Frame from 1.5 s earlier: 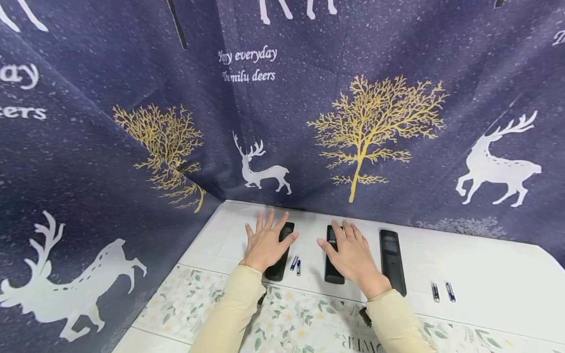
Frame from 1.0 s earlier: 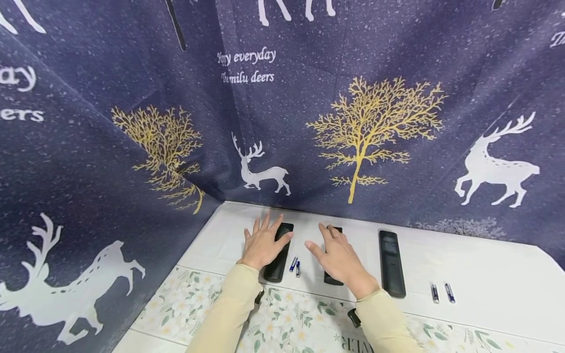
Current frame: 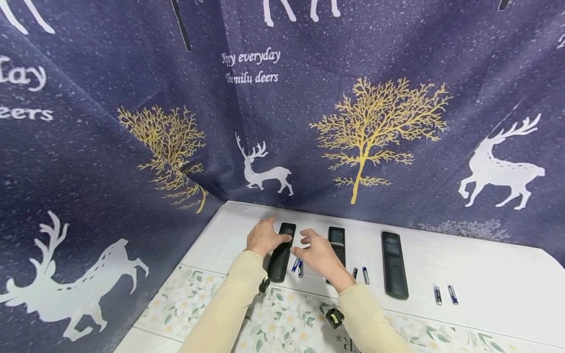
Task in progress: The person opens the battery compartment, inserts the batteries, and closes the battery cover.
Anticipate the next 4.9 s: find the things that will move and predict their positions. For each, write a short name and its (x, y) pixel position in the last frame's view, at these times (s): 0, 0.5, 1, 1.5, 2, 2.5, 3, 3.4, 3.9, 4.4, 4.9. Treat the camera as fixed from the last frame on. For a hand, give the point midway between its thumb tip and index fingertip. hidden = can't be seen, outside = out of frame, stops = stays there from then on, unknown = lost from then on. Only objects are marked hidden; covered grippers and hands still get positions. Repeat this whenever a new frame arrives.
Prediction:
black remote control: (282, 253) (282, 253) (282, 252) (282, 253) (281, 252) (280, 251) (279, 237) (281, 231) (279, 230) (279, 233) (280, 236)
black battery cover: (278, 268) (278, 268) (279, 268) (279, 268) (279, 268) (276, 266) (279, 254) (280, 249) (280, 248) (280, 252) (281, 254)
left hand: (281, 227) (281, 229) (284, 235) (284, 238) (285, 240) (283, 234) (278, 216) (277, 209) (273, 208) (274, 210) (276, 212)
right hand: (295, 241) (291, 244) (290, 245) (289, 244) (291, 244) (292, 244) (290, 237) (284, 230) (281, 237) (280, 246) (280, 248)

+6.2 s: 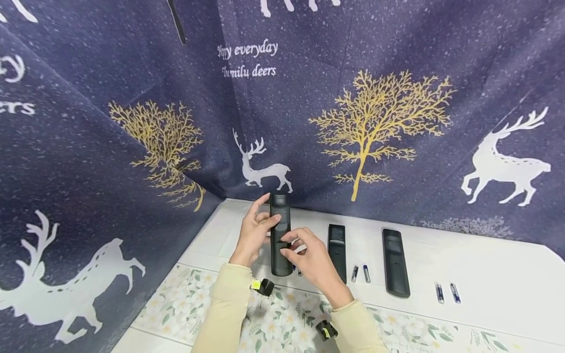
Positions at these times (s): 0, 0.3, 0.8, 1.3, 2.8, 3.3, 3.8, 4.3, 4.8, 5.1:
black battery cover: (282, 253) (283, 254) (282, 253) (287, 250) (301, 268) (301, 278) (302, 284) (304, 291) stops
right hand: (281, 247) (281, 247) (281, 245) (288, 242) (300, 261) (300, 269) (299, 276) (301, 283) (304, 287) (304, 288)

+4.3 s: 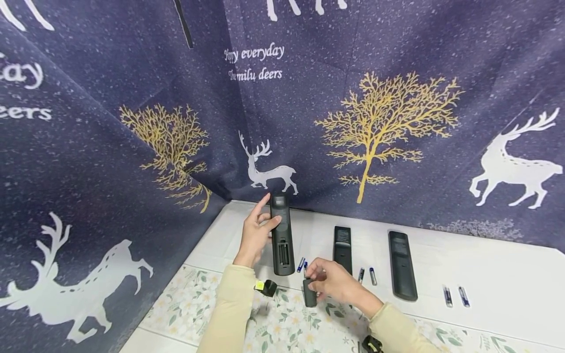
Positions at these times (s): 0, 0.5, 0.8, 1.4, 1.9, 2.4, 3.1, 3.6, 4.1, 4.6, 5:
right hand: (307, 285) (310, 289) (310, 290) (306, 283) (304, 267) (301, 261) (301, 262) stops

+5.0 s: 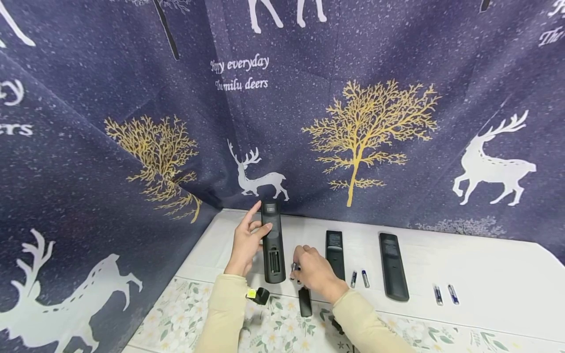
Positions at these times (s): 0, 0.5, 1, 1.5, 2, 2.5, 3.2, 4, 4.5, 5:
blue and silver battery: (294, 271) (292, 273) (293, 266) (295, 261) (292, 260) (285, 262) stops
right hand: (292, 272) (292, 273) (292, 264) (294, 259) (290, 257) (282, 259) (277, 265) (279, 262) (281, 253) (282, 251)

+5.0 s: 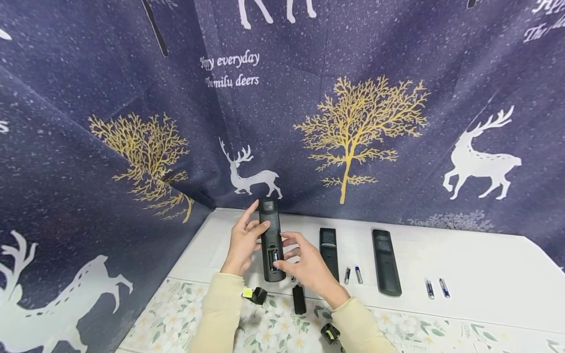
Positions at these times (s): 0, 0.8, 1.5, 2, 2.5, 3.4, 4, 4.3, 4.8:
blue and silver battery: (293, 277) (293, 277) (293, 277) (293, 271) (294, 271) (295, 271) (294, 274) (294, 274) (294, 265)
right hand: (275, 249) (282, 246) (290, 262) (289, 274) (290, 277) (292, 275) (292, 275) (292, 273) (292, 264)

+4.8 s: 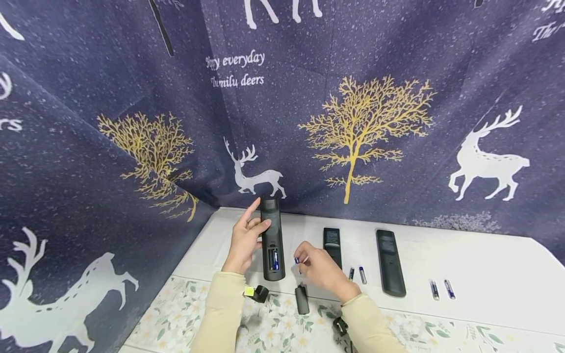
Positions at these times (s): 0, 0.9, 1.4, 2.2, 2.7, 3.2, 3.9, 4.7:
black remote control: (272, 238) (273, 238) (275, 239) (277, 240) (276, 239) (278, 239) (282, 240) (283, 242)
blue and silver battery: (275, 259) (276, 260) (279, 261) (281, 264) (281, 264) (282, 260) (285, 263) (286, 265)
blue and silver battery: (298, 265) (294, 249) (287, 249) (277, 257) (277, 259) (277, 258) (281, 261) (283, 263)
left hand: (262, 210) (264, 210) (266, 210) (268, 209) (268, 209) (269, 209) (274, 210) (275, 210)
right hand: (296, 264) (293, 248) (286, 247) (276, 254) (276, 254) (285, 235) stops

